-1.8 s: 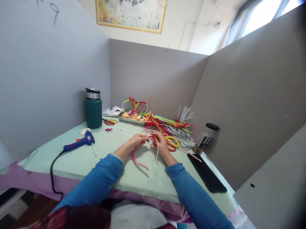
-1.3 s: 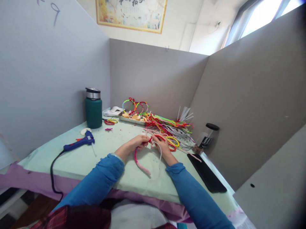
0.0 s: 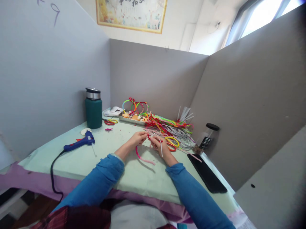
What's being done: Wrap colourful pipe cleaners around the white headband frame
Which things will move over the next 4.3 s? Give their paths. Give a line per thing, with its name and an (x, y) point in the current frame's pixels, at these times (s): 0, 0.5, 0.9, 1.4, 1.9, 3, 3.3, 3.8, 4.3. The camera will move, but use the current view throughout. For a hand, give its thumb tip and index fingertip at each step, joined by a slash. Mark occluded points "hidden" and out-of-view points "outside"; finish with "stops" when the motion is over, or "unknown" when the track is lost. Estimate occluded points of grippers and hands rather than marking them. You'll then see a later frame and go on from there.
white headband with pink wrapping: (137, 151) (135, 153) (135, 153) (136, 153) (137, 152) (133, 154) (133, 154) (131, 155) (133, 155)
left hand: (150, 135)/(150, 136) (151, 138)/(152, 136) (149, 138)/(152, 135) (149, 137)/(153, 132) (150, 136)/(152, 135) (150, 138)/(150, 141) (150, 138)/(146, 143) (151, 140)/(148, 145) (152, 142)/(151, 140)
right hand: (151, 138)/(152, 143) (152, 138)/(151, 143) (152, 138)/(151, 142) (152, 138)/(152, 141) (153, 138)/(154, 140) (157, 134)/(154, 135) (154, 137)/(153, 135) (151, 142)/(149, 140) (152, 137)/(154, 139)

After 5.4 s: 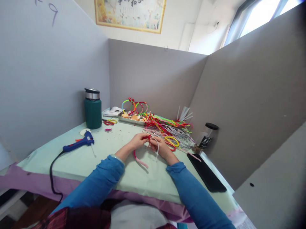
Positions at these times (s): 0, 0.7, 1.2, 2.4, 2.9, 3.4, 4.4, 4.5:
left hand: (149, 140)/(152, 139) (148, 139)/(150, 137) (149, 142)/(150, 142) (152, 145)/(151, 148) (152, 139)/(151, 141) (150, 134)/(151, 133) (150, 138)/(149, 139) (150, 138)/(148, 139)
right hand: (150, 141)/(150, 143) (153, 139)/(152, 138) (150, 140)/(150, 139) (154, 137)/(156, 140) unknown

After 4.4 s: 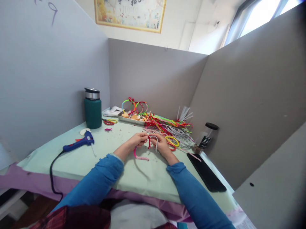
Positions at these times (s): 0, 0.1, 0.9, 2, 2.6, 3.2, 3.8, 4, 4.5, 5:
right hand: (150, 140)/(149, 136) (150, 140)/(149, 136) (150, 139)/(149, 137) (150, 139)/(149, 138) (151, 138)/(151, 138) (149, 140)/(151, 142) (150, 139)/(150, 139) stops

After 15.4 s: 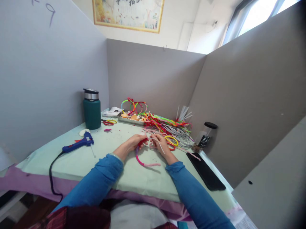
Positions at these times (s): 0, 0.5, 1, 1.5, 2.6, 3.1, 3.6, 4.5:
green pipe cleaner: hidden hidden hidden (163, 119) (170, 96) (174, 95) (175, 87) (152, 138)
left hand: (148, 135)/(148, 140) (151, 140)/(147, 143) (151, 141)/(148, 145) (155, 139)/(152, 143) (151, 140)/(150, 143) (150, 140)/(149, 144) (149, 140)/(150, 144) (152, 137)/(150, 141)
right hand: (152, 136)/(150, 138) (154, 134)/(150, 140) (152, 136)/(149, 141) (163, 121)/(162, 122) (168, 96)/(169, 97) (175, 84)/(175, 88) (177, 83)/(176, 85) (157, 140)/(153, 139)

